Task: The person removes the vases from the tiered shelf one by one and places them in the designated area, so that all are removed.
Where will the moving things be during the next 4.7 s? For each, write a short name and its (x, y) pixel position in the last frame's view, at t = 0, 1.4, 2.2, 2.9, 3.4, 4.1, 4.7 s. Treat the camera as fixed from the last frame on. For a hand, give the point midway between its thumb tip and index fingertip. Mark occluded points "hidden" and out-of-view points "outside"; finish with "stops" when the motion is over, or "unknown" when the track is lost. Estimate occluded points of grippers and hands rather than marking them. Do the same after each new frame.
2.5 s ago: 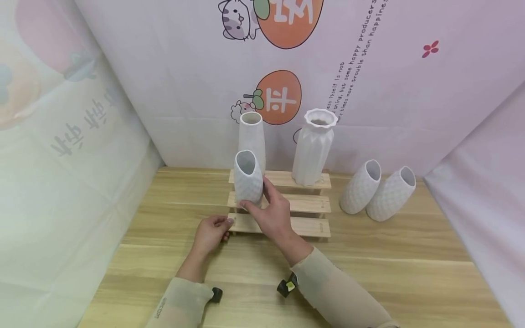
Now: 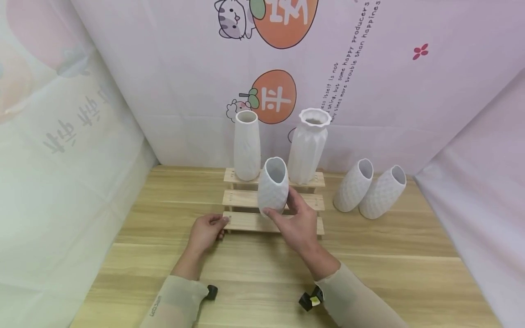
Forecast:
white diamond-textured vase with slanted mouth: (273, 187) (302, 190) (325, 192) (348, 196) (354, 201) (355, 205) (355, 206)
right hand: (278, 198) (305, 199) (329, 201) (350, 205) (357, 209) stops

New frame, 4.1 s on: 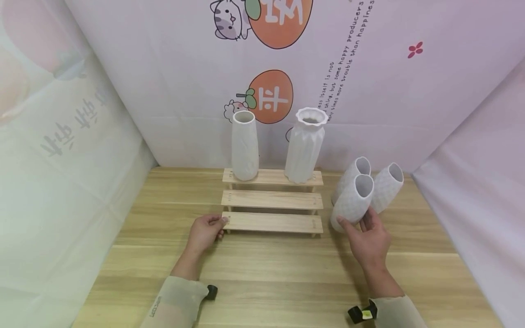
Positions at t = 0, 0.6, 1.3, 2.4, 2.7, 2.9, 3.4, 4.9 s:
right hand: (356, 210) (357, 211) (355, 212) (361, 206) (365, 203) (368, 201) (373, 197) (326, 188)

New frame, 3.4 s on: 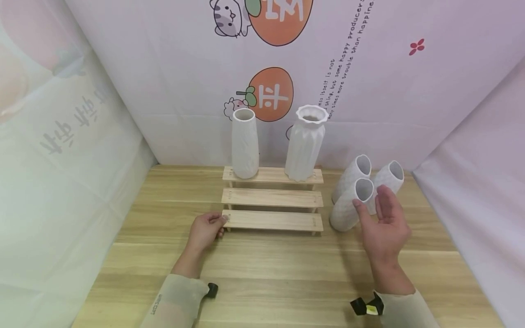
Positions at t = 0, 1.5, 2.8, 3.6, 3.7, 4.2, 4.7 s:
right hand: (373, 195) (326, 186) (313, 165) (304, 156) stops

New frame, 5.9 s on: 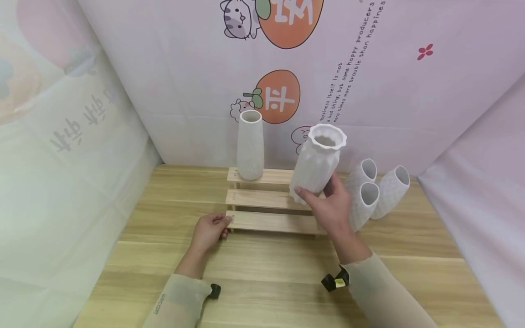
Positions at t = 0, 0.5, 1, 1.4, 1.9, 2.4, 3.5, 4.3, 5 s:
white ribbed vase with ruffled rim: (316, 165) (322, 177) (329, 189) (339, 202) (354, 217) (371, 233) (405, 239) (400, 224) (395, 217)
right hand: (312, 178) (317, 189) (324, 202) (333, 214) (346, 230) (361, 248) (391, 251) (392, 232) (390, 225)

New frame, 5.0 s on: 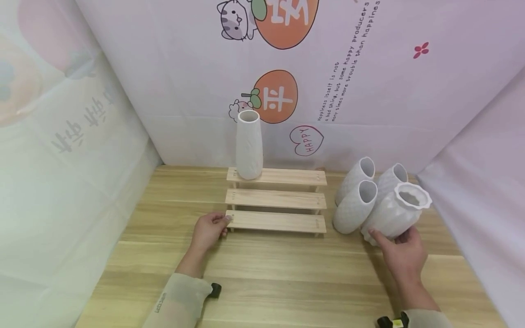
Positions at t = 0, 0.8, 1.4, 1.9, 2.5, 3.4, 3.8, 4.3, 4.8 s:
right hand: (389, 224) (385, 223) (389, 221) (402, 218) (407, 224) (373, 220) (342, 212) (315, 194) (297, 179)

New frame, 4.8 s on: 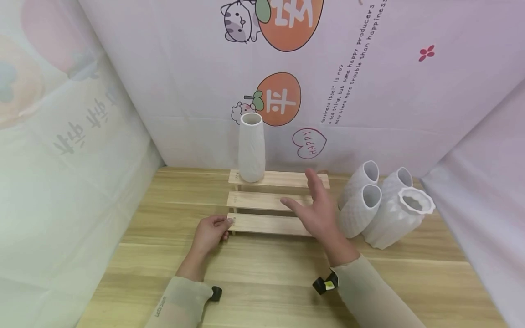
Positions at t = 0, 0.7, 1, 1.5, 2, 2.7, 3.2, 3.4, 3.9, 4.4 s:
tall white tapered vase: (252, 148) (252, 148) (252, 148) (252, 148) (252, 148) (252, 148) (256, 150) (260, 154) (268, 159) (279, 166)
right hand: (300, 182) (280, 169) (273, 166) (261, 158) (256, 155) (257, 156) (261, 159) (263, 161) (269, 168) (279, 175)

